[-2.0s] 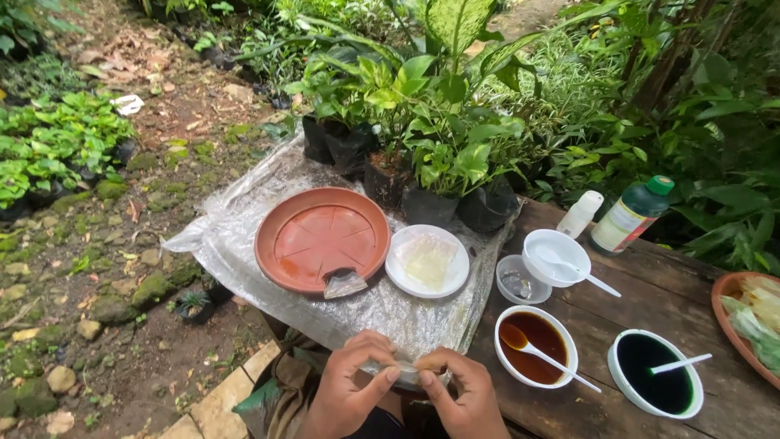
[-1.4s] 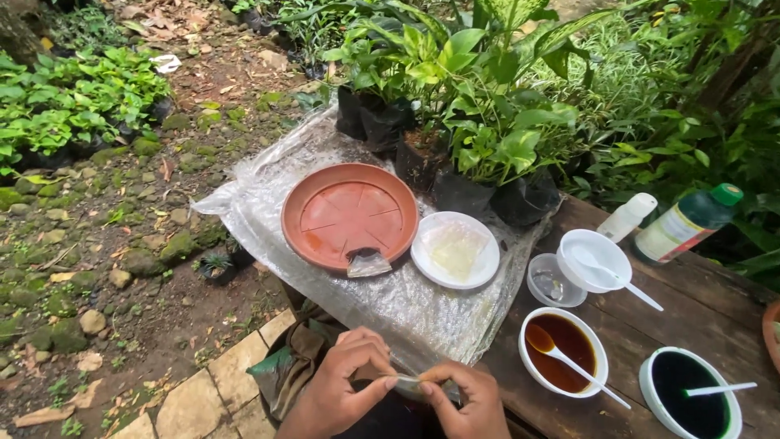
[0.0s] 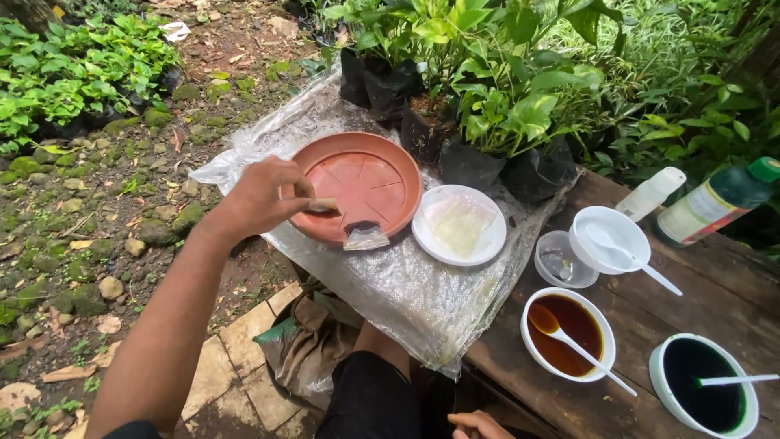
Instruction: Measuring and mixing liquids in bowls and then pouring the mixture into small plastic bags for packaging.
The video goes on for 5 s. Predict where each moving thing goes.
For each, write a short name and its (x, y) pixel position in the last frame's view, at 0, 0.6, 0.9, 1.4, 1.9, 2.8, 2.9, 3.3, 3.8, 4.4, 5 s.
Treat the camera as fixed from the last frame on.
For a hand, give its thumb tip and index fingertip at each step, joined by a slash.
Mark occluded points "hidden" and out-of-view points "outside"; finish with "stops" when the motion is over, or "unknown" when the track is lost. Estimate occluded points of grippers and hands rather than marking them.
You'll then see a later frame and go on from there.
small plastic bag of brown liquid: (319, 206) (316, 231) stops
small clear zip bag: hidden hidden hidden hidden hidden hidden hidden hidden (457, 211) (568, 227) (686, 243)
left hand: (316, 207)/(309, 206) (340, 300)/(361, 279) outside outside (480, 231)/(464, 217) (475, 211)/(458, 181) (472, 209)/(459, 182) (458, 197)/(464, 206) (453, 192)/(454, 197) (577, 217)/(576, 209) (724, 260)/(695, 242)
right hand: (454, 432)/(445, 418) (456, 421)/(450, 402) (455, 427)/(474, 430) (461, 435)/outside outside outside outside outside outside (765, 393)/(773, 415) (720, 277)/(730, 266)

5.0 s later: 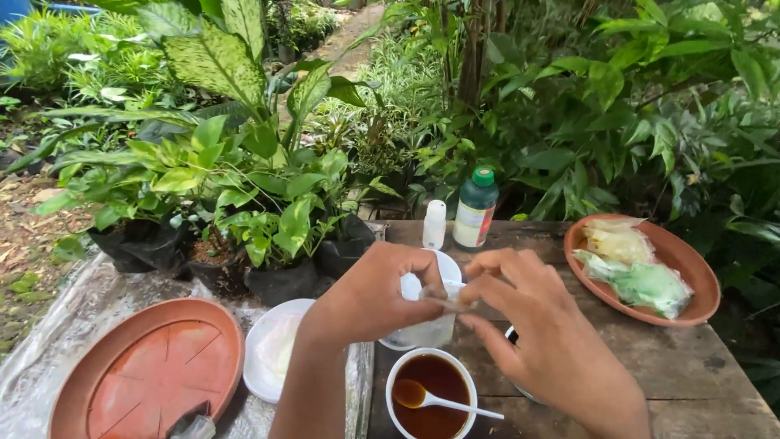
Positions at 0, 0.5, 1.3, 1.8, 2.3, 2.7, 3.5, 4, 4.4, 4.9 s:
small clear zip bag: (429, 307) (459, 340) (478, 346) (487, 337) (479, 331) (485, 330) (473, 312) (496, 336) (514, 334) (510, 339)
left hand: (456, 311)/(432, 306) (463, 337)/(519, 319) (494, 378)/(520, 335) (496, 364)/(521, 341) (480, 369)/(488, 320) (469, 359)/(506, 304) (485, 332)/(496, 301) (520, 379)/(498, 323) (541, 374)/(527, 308) (531, 369)/(518, 320)
right hand: (466, 319)/(466, 307) (506, 321)/(501, 331) (481, 355)/(483, 371) (486, 383)/(474, 368) (503, 340)/(480, 308) (505, 337)/(490, 304) (494, 337)/(478, 342) (484, 347)/(495, 363) (496, 368)/(513, 374) (506, 364)/(504, 372)

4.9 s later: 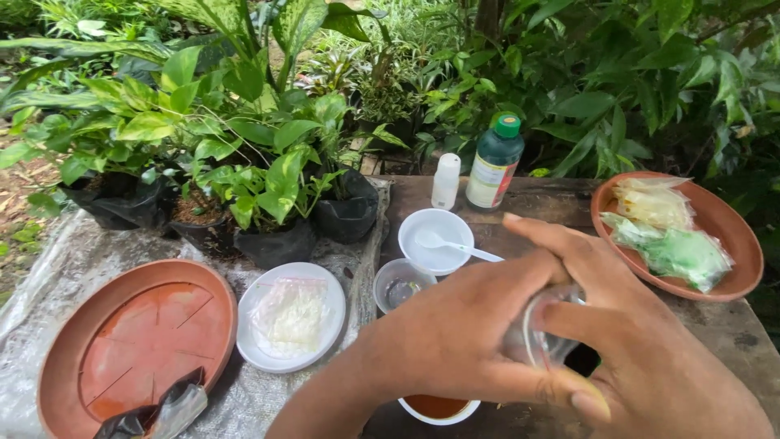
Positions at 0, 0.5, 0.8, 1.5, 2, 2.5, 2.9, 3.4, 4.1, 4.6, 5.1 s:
small clear zip bag: (542, 329) (540, 322) (540, 320) (543, 332) (537, 328) (523, 330) (517, 327) (524, 330) (515, 327) (503, 331) (507, 326)
left hand: (582, 387)/(556, 310) (578, 388)/(560, 315) (571, 389)/(566, 301) (579, 404)/(551, 317) (568, 401)/(550, 301) (533, 422)/(549, 287) (522, 425)/(546, 273) (518, 418)/(532, 294) (512, 415)/(540, 262) (525, 402)/(544, 273) (540, 394)/(520, 289)
right hand: (531, 353)/(527, 359) (539, 307)/(514, 256) (547, 284)/(517, 224) (514, 366)/(498, 289) (502, 333)/(493, 251) (533, 317)/(524, 228) (534, 347)/(505, 266) (544, 322)/(522, 237) (533, 348)/(514, 324) (524, 365)/(509, 374) (527, 354)/(521, 363)

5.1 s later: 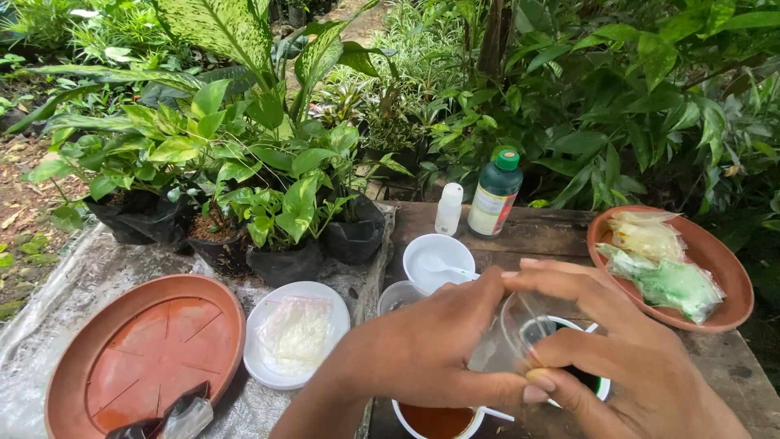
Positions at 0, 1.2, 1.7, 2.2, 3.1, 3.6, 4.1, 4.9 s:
small clear zip bag: (509, 337) (458, 318) (337, 417) (352, 415) (402, 325) (396, 335) (398, 338) (403, 342)
white plastic spoon: (492, 412) (492, 412) (492, 412) (445, 426) (443, 367) (447, 360) (448, 352) (452, 349)
left hand: (541, 394)/(521, 304) (486, 380)/(463, 299) outside/(350, 395) (384, 431)/(364, 392) (428, 359)/(403, 311) (421, 365)/(400, 325) (424, 366)/(404, 326) (425, 367)/(408, 331)
right hand: (529, 362)/(522, 374) (579, 399)/(604, 313) (480, 420)/(487, 400) (470, 412)/(476, 402) (456, 355)/(462, 353) (465, 355)/(469, 356) (469, 353)/(475, 350) (470, 354)/(482, 353)

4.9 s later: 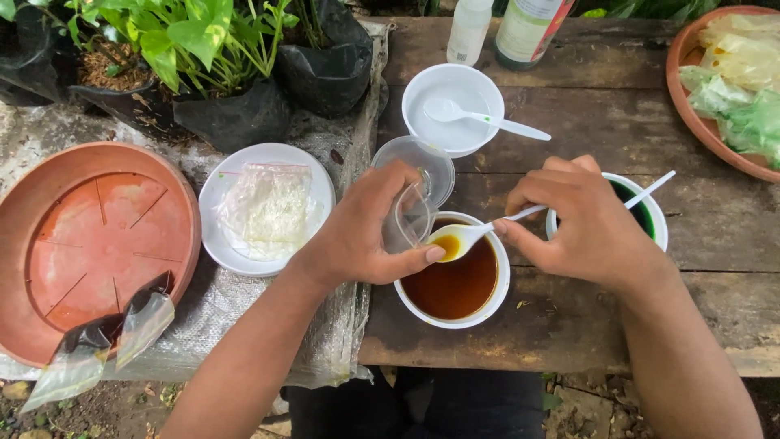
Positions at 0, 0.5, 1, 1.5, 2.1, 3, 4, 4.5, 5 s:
small clear zip bag: (409, 219) (413, 229) (422, 240) (422, 235) (415, 219) (402, 213) stops
white plastic spoon: (481, 229) (516, 215) (454, 237) (442, 233) (501, 203) (478, 260) (473, 255) (474, 246) (475, 239)
left hand: (442, 251)/(416, 204) (438, 255)/(410, 220) (446, 270)/(426, 228) (447, 262)/(428, 225) (441, 245)/(419, 210) (434, 232)/(409, 196) (437, 236)/(412, 199) stops
right hand: (496, 227)/(512, 225) (532, 205)/(551, 211) (470, 240)/(485, 235) (460, 235)/(480, 234) (531, 194)/(536, 198) (489, 250)/(510, 248) (482, 245)/(501, 246) (488, 240)/(501, 242) (492, 231)/(505, 232)

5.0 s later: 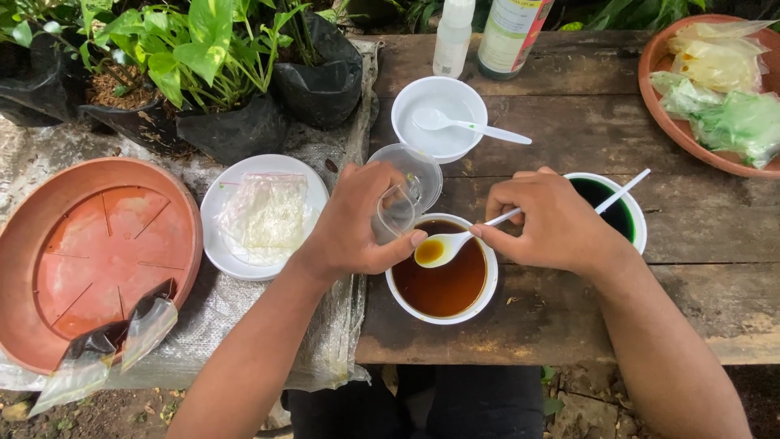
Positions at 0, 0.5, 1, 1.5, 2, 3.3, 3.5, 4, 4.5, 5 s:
small clear zip bag: (394, 215) (399, 220) (409, 229) (408, 229) (405, 224) (391, 215) (391, 216) (397, 225) (410, 236) (411, 236)
white plastic spoon: (462, 238) (498, 213) (465, 217) (439, 222) (435, 221) (458, 249) (457, 248) (474, 240) (498, 217) (446, 232)
left hand: (423, 235)/(400, 204) (432, 252)/(403, 208) (441, 261)/(414, 215) (441, 251)/(411, 218) (435, 245)/(411, 213) (424, 236)/(395, 206) (424, 235)/(402, 202) (430, 251)/(405, 212) (442, 264)/(406, 223) (446, 263)/(411, 224)
right hand: (478, 230)/(490, 231) (509, 202)/(531, 208) (478, 210)/(502, 214) (445, 225)/(468, 221) (458, 227)/(479, 219) (468, 244)/(491, 242) (468, 243)/(485, 242) (486, 232)/(509, 232) (509, 204)/(537, 213) (461, 229)/(487, 222)

